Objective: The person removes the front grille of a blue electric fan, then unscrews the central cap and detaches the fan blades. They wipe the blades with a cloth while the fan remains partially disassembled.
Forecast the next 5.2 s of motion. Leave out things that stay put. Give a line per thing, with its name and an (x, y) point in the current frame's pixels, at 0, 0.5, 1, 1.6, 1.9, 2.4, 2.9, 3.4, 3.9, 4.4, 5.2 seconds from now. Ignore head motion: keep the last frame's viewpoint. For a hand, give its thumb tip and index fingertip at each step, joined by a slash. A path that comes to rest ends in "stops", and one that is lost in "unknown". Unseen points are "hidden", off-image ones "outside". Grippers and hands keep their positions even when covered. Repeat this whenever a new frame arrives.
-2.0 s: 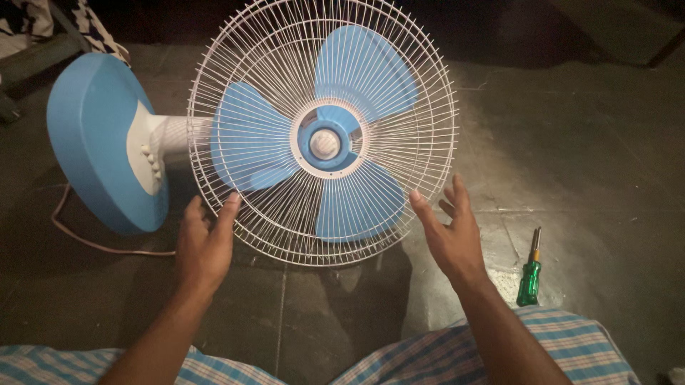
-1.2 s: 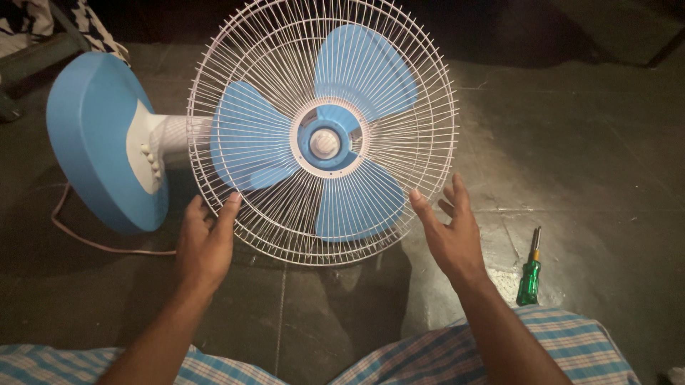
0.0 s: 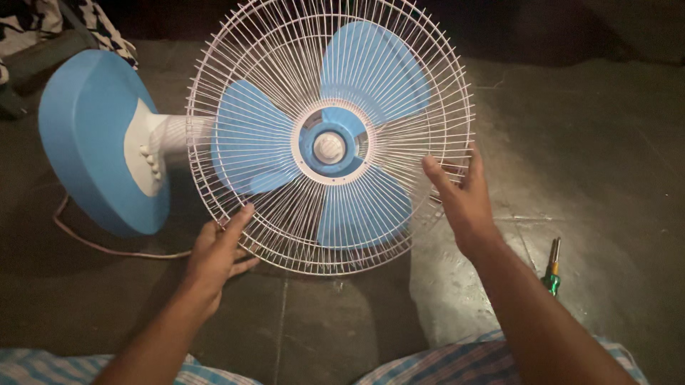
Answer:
white wire front grille: (333, 141) (326, 145) (330, 147) (324, 147) (320, 156) (329, 159) (329, 161) (327, 167) (331, 163) (335, 165) (345, 181)
left hand: (247, 210)/(240, 220) (243, 210)/(226, 210) (260, 217)/(230, 197) (247, 210)/(232, 198) (243, 211)/(228, 212) (242, 214)/(237, 215) (239, 217)/(232, 221) (233, 220)/(223, 227) (233, 220)/(220, 222) (227, 227)/(207, 217) (234, 230)/(218, 222)
right hand: (428, 163)/(463, 138) (424, 174)/(453, 150) (432, 171)/(482, 143) (434, 169)/(466, 136) (434, 170)/(457, 138) (440, 167)/(470, 136) (443, 171)/(472, 140) (443, 183)/(475, 147) (454, 184)/(486, 145) (459, 185)/(488, 147) (474, 183)/(482, 183)

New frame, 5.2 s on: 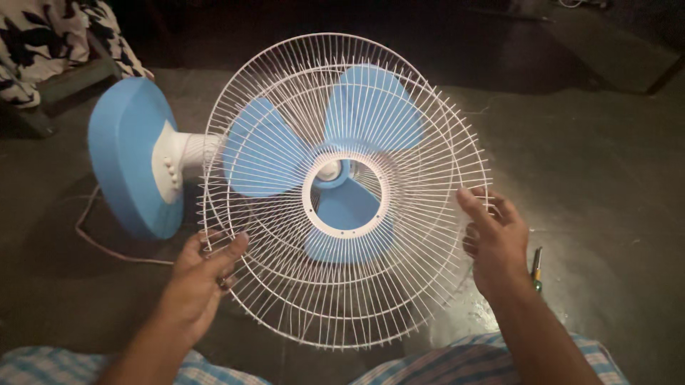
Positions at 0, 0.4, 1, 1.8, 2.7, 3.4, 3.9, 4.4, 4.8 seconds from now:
white wire front grille: (346, 195) (376, 192) (351, 186) (417, 204) (622, 217) outside outside outside outside
left hand: (242, 240)/(226, 232) (264, 248)/(245, 231) (226, 240)/(207, 219) (289, 251)/(272, 227) (485, 221)/(423, 177) (569, 235)/(517, 192) (655, 233)/(591, 177) (656, 155)/(639, 176) (603, 192)/(577, 178)
right hand: (463, 197)/(471, 197) (502, 187)/(498, 200) (489, 184)/(477, 202) (565, 218)/(552, 234) outside outside outside outside outside

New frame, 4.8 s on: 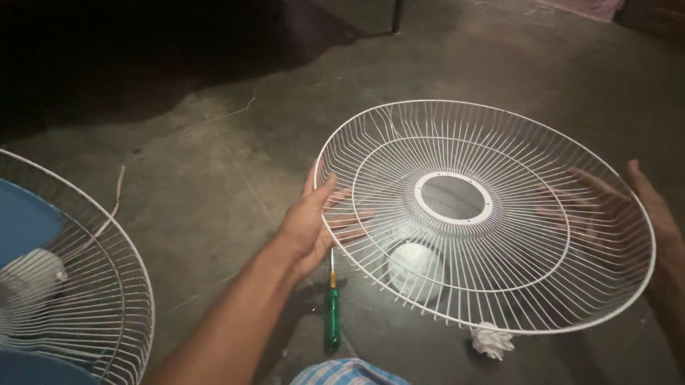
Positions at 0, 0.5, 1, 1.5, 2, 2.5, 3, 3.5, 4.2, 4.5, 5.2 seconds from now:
white wire front grille: (454, 200) (431, 205) (421, 211) (424, 210) (427, 210) (425, 206) (435, 202) (441, 205) stops
left hand: (331, 174)/(323, 158) (340, 202)/(320, 180) (351, 230)/(322, 216) (368, 234)/(305, 208) (373, 237)/(308, 210) (372, 252)/(312, 219) (321, 260)/(261, 218) (195, 313)/(151, 259) outside outside outside
right hand: (635, 166)/(577, 183) (576, 196)/(548, 196) (552, 208)/(536, 208) (582, 203)/(547, 209) (593, 207)/(550, 212) (586, 200)/(538, 209) (566, 204)/(609, 213) (507, 211)/(536, 207) (347, 222)/(383, 205) (188, 259)/(241, 211) outside/(112, 309)

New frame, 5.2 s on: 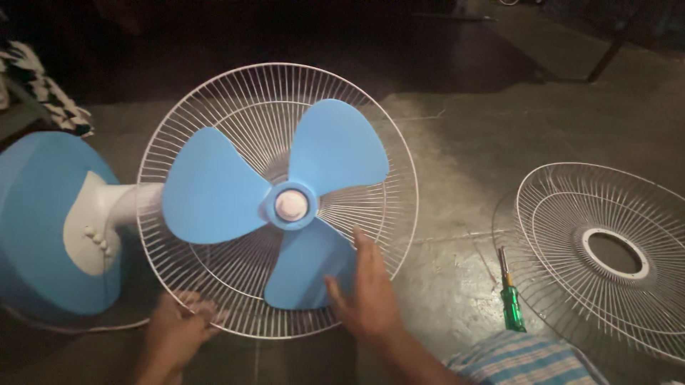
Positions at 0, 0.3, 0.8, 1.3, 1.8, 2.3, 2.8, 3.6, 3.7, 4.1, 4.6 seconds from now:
blue three-blade fan propeller: (291, 204) (291, 204) (291, 204) (285, 225) (287, 225) (286, 227) (287, 233) (284, 234) (284, 234) (284, 230) (281, 227)
white central fan cap: (291, 204) (291, 204) (289, 228) (284, 225) (284, 225) (283, 228) (286, 233) (287, 232) (287, 232) (284, 230) (279, 228)
left hand: (208, 307)/(197, 298) (210, 327)/(197, 315) (198, 321)/(134, 302) (234, 282)/(173, 260) (235, 283)/(189, 255) (236, 282)/(191, 254) (239, 283)/(194, 257) (237, 284)/(192, 260) (238, 283)/(191, 260) (240, 281)/(183, 257) (246, 289)/(195, 256)
right hand: (326, 276)/(358, 227) (329, 278)/(351, 226) (296, 251)/(302, 220) (279, 237)/(295, 218) (280, 236)/(294, 223) (283, 237)/(297, 228) (288, 240)/(302, 230) (282, 226)/(304, 236) (283, 225)/(305, 234) (308, 241)/(285, 223) (293, 242)/(287, 220)

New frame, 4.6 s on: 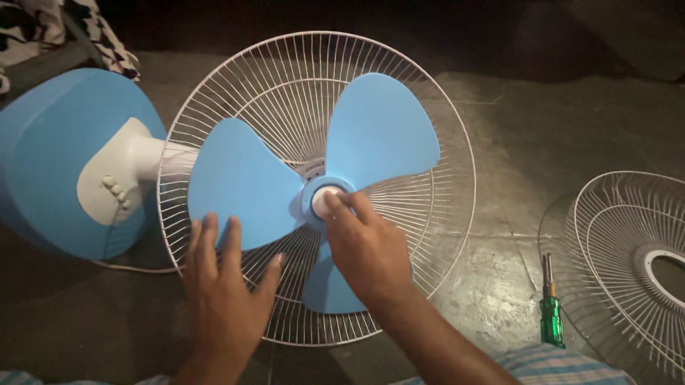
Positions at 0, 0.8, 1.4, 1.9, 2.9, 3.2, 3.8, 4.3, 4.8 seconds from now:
left hand: (279, 260)/(233, 220) (292, 279)/(237, 232) (303, 267)/(238, 214) (285, 247)/(228, 202) (360, 331)/(318, 279) (286, 238)/(250, 189) (283, 235)/(247, 193) (301, 247)/(246, 212) (324, 272)/(262, 236)
right hand: (333, 219)/(329, 196) (323, 216)/(334, 200) (322, 215)/(331, 199) (321, 213)/(334, 211) (317, 214)/(335, 215) (318, 212)/(337, 209) (337, 229)/(314, 201) (338, 230)/(320, 199) (324, 220)/(322, 197)

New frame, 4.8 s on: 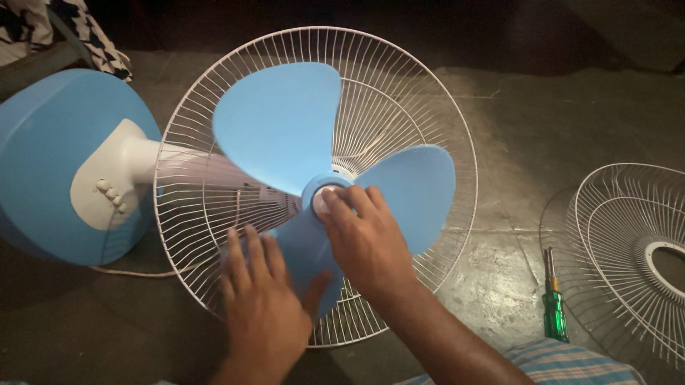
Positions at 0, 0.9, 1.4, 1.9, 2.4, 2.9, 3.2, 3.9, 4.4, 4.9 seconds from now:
left hand: (328, 270)/(264, 233) (298, 249)/(271, 209) (330, 273)/(268, 233) (371, 328)/(326, 265) (303, 254)/(286, 232) (326, 288)/(277, 239) (363, 317)/(319, 257) (306, 257)/(255, 208) (315, 282)/(267, 224) (326, 280)/(263, 210)
right hand: (328, 216)/(325, 192) (321, 212)/(326, 191) (321, 211)/(326, 189) (322, 212)/(327, 190) (322, 210)/(327, 190) (321, 212)/(327, 200) (321, 210)/(339, 211) (333, 225)/(317, 190) (320, 211)/(338, 203) (324, 214)/(329, 183)

